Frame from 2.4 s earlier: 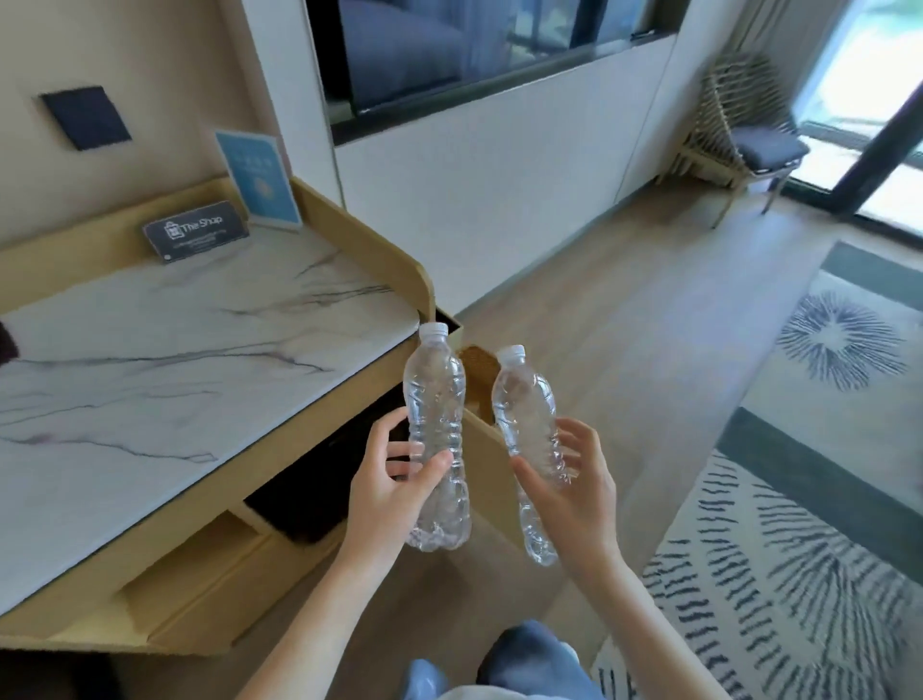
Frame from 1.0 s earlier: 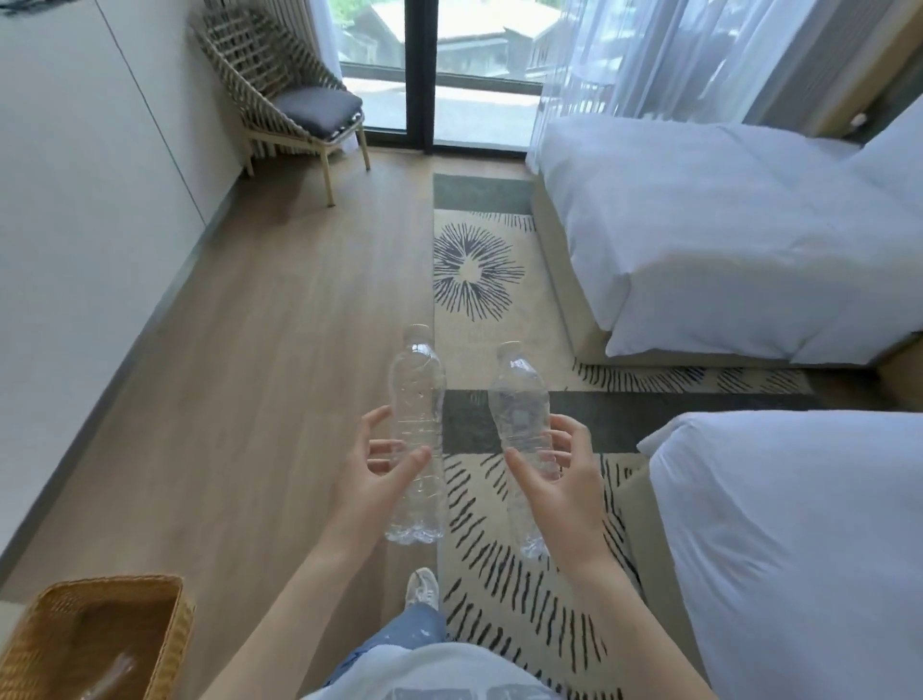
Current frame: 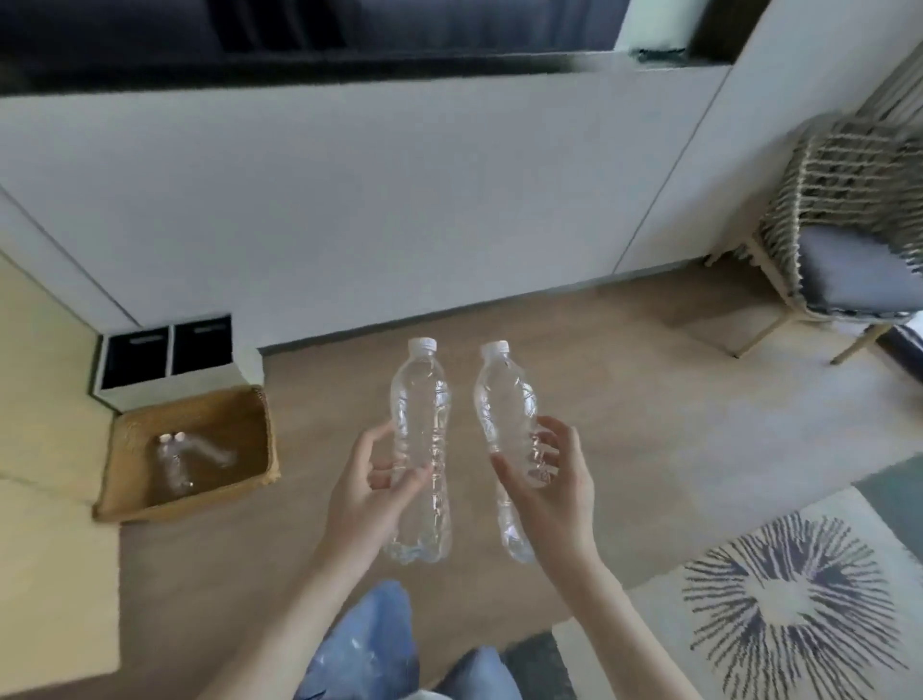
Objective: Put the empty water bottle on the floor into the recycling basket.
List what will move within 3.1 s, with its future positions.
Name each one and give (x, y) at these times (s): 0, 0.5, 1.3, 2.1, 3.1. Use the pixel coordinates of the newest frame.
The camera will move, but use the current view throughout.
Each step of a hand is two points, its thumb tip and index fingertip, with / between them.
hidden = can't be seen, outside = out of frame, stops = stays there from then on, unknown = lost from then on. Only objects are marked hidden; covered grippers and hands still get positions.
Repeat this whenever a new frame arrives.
clear empty plastic water bottle: (421, 452) (195, 359) (47, 302) (183, 428) (213, 447)
clear empty plastic water bottle: (512, 449) (291, 315) (109, 219) (214, 400) (235, 431)
left hand: (431, 469)/(406, 427) (213, 360)/(175, 343) (67, 297)/(29, 307) (187, 422)/(169, 434) (220, 444)/(203, 454)
right hand: (494, 456)/(531, 422) (281, 326)/(297, 293) (100, 226)/(96, 201) (208, 406)/(211, 391) (231, 436)/(236, 422)

